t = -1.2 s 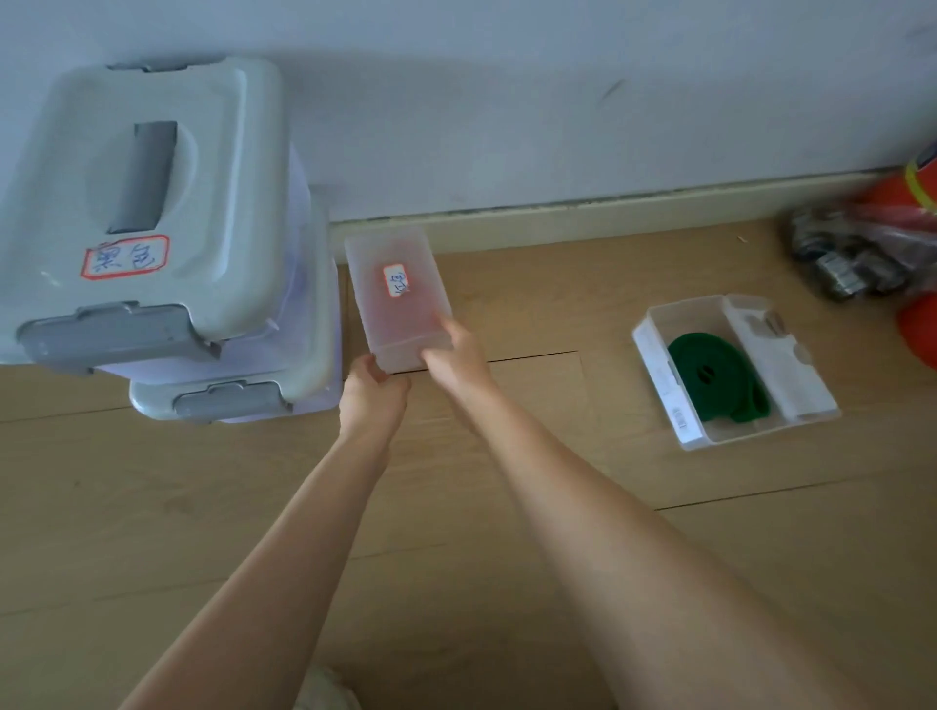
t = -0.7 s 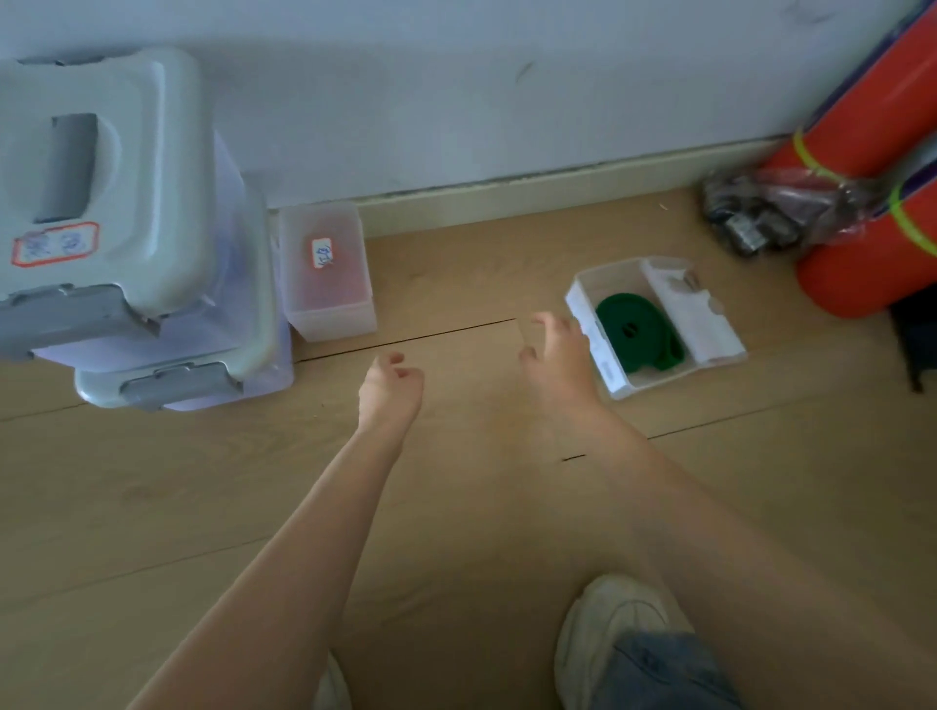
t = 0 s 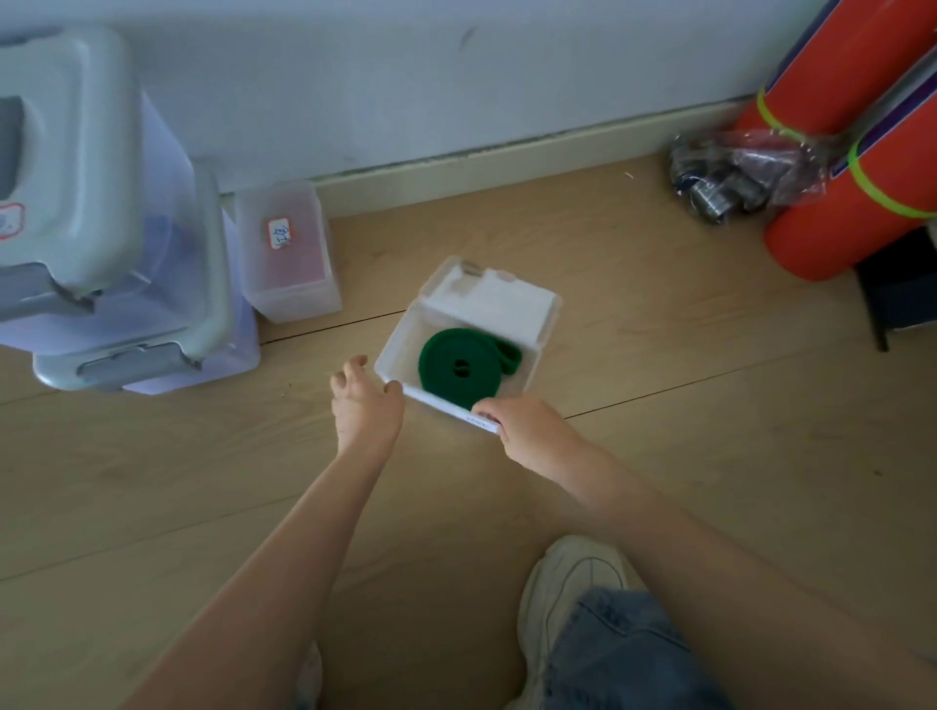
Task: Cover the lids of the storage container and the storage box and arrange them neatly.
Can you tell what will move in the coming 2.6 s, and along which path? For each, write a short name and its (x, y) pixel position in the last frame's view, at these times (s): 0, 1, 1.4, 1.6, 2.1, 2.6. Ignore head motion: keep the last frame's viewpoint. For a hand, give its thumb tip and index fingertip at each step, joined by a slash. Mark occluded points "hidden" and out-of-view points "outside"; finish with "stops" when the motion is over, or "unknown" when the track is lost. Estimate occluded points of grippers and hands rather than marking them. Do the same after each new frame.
white hinged box with green band: (468, 348) (433, 379) (435, 379) (434, 377) (413, 363) (307, 218)
left hand: (386, 383)/(362, 356) (381, 405)/(360, 363) (383, 408)/(358, 385) (410, 412)/(371, 409) (419, 388)/(416, 394) (287, 279)/(258, 236)
right hand: (502, 421)/(472, 413) (457, 426)/(429, 346) (455, 430)/(437, 356) (451, 415)/(403, 372) (448, 364)/(470, 325) (334, 237)/(356, 224)

